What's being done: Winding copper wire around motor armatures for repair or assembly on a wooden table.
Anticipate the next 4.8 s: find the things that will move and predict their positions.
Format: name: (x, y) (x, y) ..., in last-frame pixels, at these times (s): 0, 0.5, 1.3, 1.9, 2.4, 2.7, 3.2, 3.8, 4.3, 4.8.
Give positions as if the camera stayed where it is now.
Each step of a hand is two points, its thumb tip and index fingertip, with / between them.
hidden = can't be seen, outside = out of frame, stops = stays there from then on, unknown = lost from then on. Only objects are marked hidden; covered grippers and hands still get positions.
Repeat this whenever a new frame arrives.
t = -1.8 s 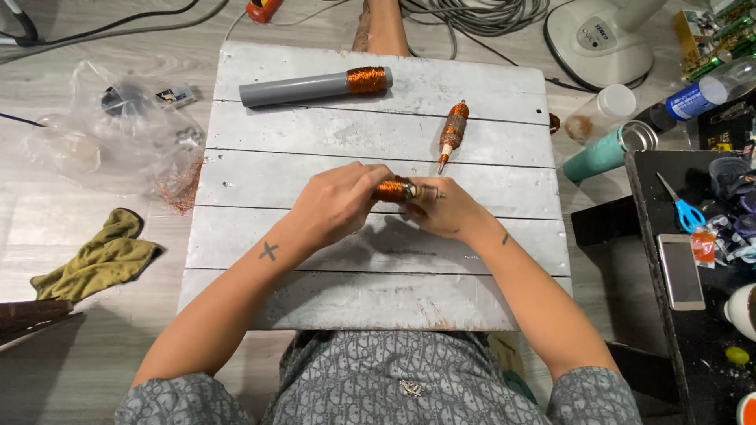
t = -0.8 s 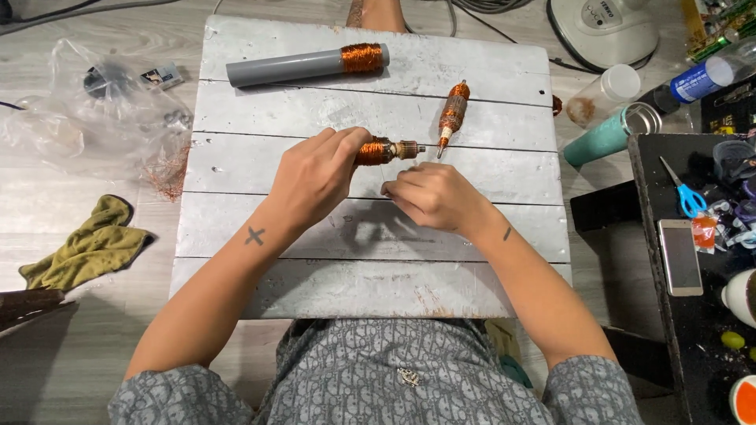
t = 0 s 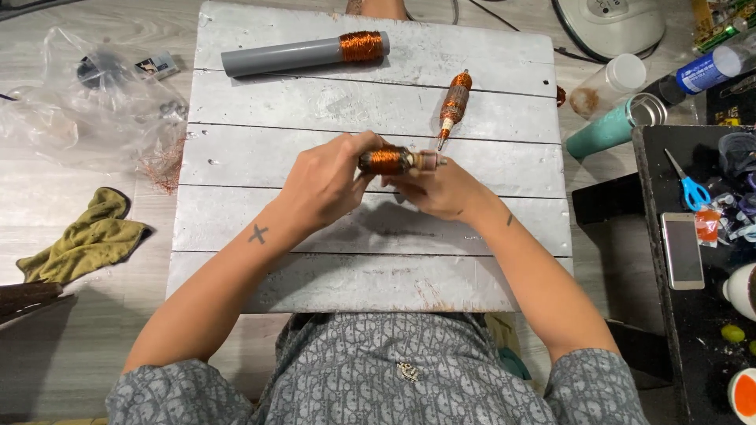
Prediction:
copper-wound motor armature: (385, 161) (397, 187) (390, 182) (392, 199) (379, 210) (347, 147) (352, 168) (348, 169) (373, 186) (390, 207)
left hand: (371, 164)/(375, 136) (382, 169)/(398, 165) (373, 175)/(391, 155) (375, 204)/(391, 165) (359, 214)/(373, 177) (324, 163)/(327, 128) (327, 176)/(330, 153) (332, 177)/(334, 167) (351, 197)/(347, 178) (368, 218)/(366, 198)
right hand: (395, 177)/(392, 180) (416, 156)/(405, 168) (404, 164)/(394, 166) (406, 165)/(391, 166) (404, 159)/(386, 162) (368, 208)/(358, 209) (372, 204)/(362, 203) (379, 179)/(366, 181) (403, 153)/(384, 157) (419, 161)/(408, 167)

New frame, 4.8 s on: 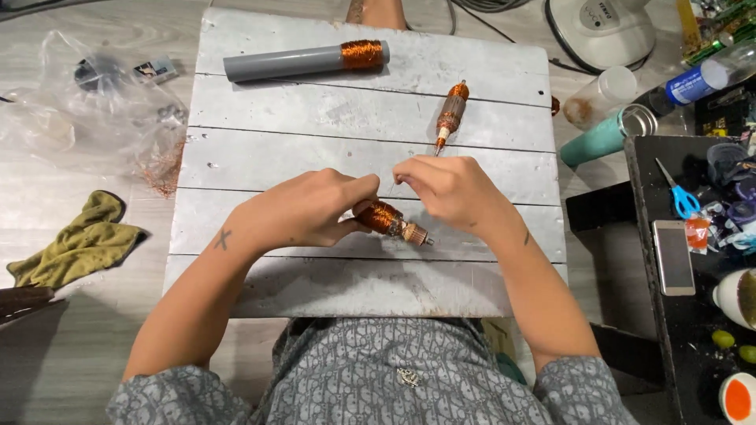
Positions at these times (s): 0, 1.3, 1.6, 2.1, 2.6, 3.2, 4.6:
copper-wound motor armature: (380, 217) (337, 133) (341, 144) (363, 175) (344, 189) (323, 192) (341, 246)
left hand: (359, 228)/(355, 209) (345, 167)/(330, 109) (335, 163)/(324, 121) (357, 183)/(339, 143) (330, 197)/(309, 155) (306, 209)/(298, 173) (309, 252)/(320, 217)
right hand: (408, 170)/(398, 176) (381, 186)/(368, 192) (371, 192)/(358, 197) (389, 187)/(396, 189) (373, 201)/(374, 204) (356, 233)/(346, 233) (374, 214)/(357, 218)

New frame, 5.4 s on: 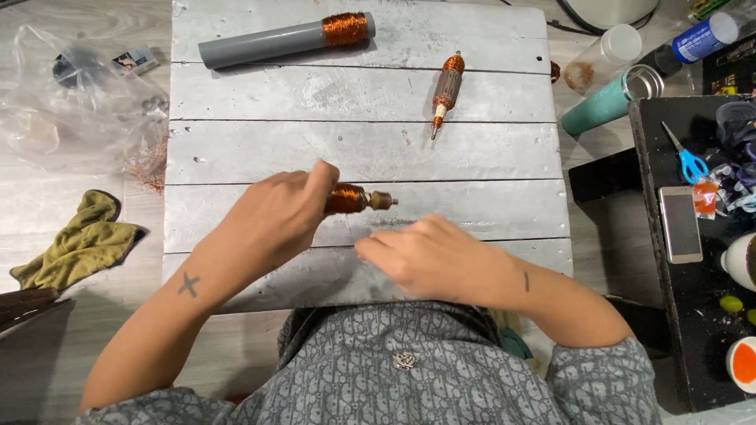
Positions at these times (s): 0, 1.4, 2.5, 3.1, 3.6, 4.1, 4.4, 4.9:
copper-wound motor armature: (345, 198) (348, 173) (357, 156) (348, 144) (340, 146) (332, 138) (324, 135) (347, 160)
left hand: (318, 200)/(318, 188) (328, 184)/(340, 147) (360, 177)/(364, 135) (354, 165)/(351, 128) (347, 161)/(339, 126) (338, 153)/(329, 117) (333, 151)/(322, 116) (349, 180)/(358, 162)
right hand: (381, 240)/(363, 243) (391, 212)/(381, 217) (384, 160)/(390, 189) (377, 159)/(376, 175) (372, 176)/(369, 187) (370, 183)/(368, 199) (393, 165)/(387, 171) (376, 184)/(364, 183)

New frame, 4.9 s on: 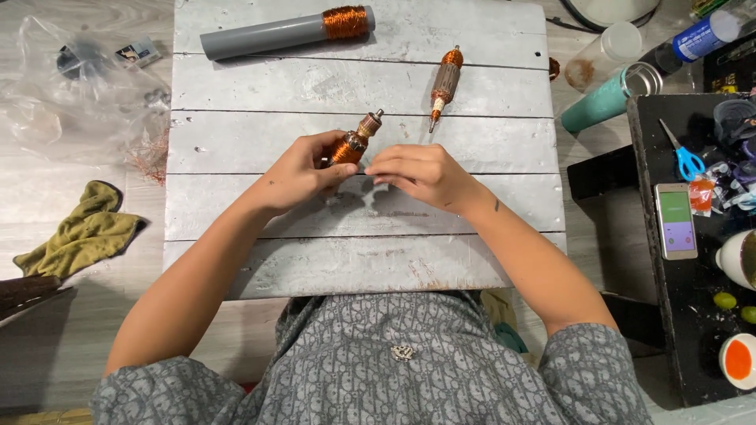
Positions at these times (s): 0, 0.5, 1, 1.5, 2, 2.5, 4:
copper-wound motor armature: (350, 149) (355, 166) (363, 172) (366, 172) (360, 161) (360, 161) (360, 150)
left hand: (351, 168)/(361, 151) (362, 184)/(363, 154) (365, 188)/(364, 161) (371, 185)/(368, 165) (373, 174)/(368, 151) (368, 176)/(362, 148) (380, 156)/(361, 144)
right hand: (378, 172)/(367, 170) (373, 169)/(364, 177) (366, 167)/(371, 172) (367, 157)/(367, 159) (364, 162)/(366, 154) (364, 159)/(376, 162) (390, 143)/(386, 141)

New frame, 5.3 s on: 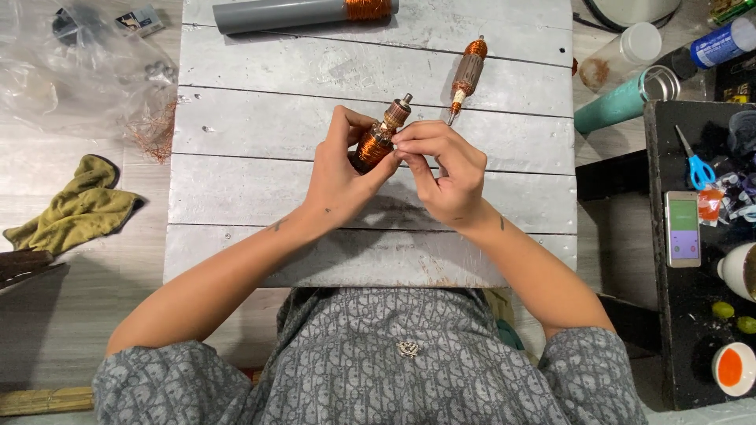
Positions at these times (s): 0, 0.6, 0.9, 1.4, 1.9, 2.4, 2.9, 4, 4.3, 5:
copper-wound motor armature: (376, 143) (369, 156) (368, 158) (371, 165) (376, 167) (379, 159) (380, 162) (384, 150) (380, 147) (373, 141)
left hand: (398, 151)/(369, 126) (356, 130)/(368, 140) (353, 137)/(371, 144) (359, 144)/(387, 146) (365, 157)/(381, 149) (379, 173)/(385, 150) (385, 174)/(388, 131) (384, 156)/(377, 136) (379, 149)/(374, 128) (362, 136)/(361, 120)
right hand: (399, 144)/(398, 145) (412, 158)/(410, 160) (408, 159)/(409, 164) (426, 155)/(428, 159) (403, 160)/(405, 161) (403, 157)/(405, 158) (420, 138)/(428, 147) (418, 143)/(432, 143) (408, 152)/(421, 151) (409, 154)/(418, 148)

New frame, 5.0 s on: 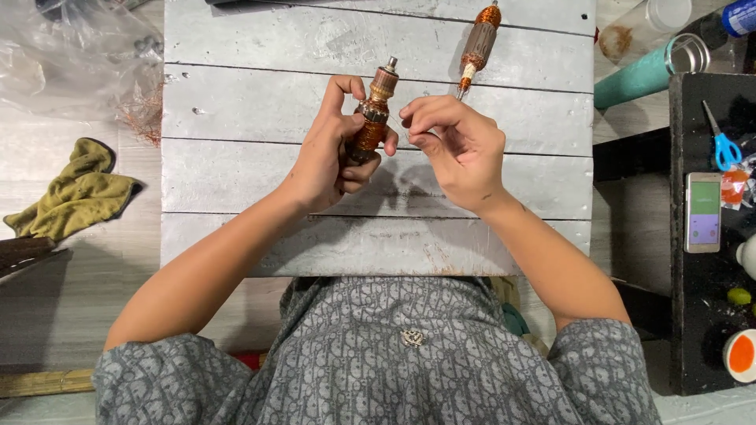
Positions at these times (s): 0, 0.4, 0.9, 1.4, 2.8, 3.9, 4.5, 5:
copper-wound motor armature: (370, 125) (357, 119) (386, 129) (387, 128) (379, 131) stops
left hand: (358, 120)/(356, 101) (340, 108)/(377, 107) (391, 138)/(409, 115) (412, 151)/(412, 106) (408, 157)/(378, 105) stops
right hand: (409, 139)/(419, 132) (419, 133)/(419, 142) (417, 132)/(419, 139) (408, 130)/(406, 134) (409, 124)/(402, 127) (414, 126)/(407, 129) stops

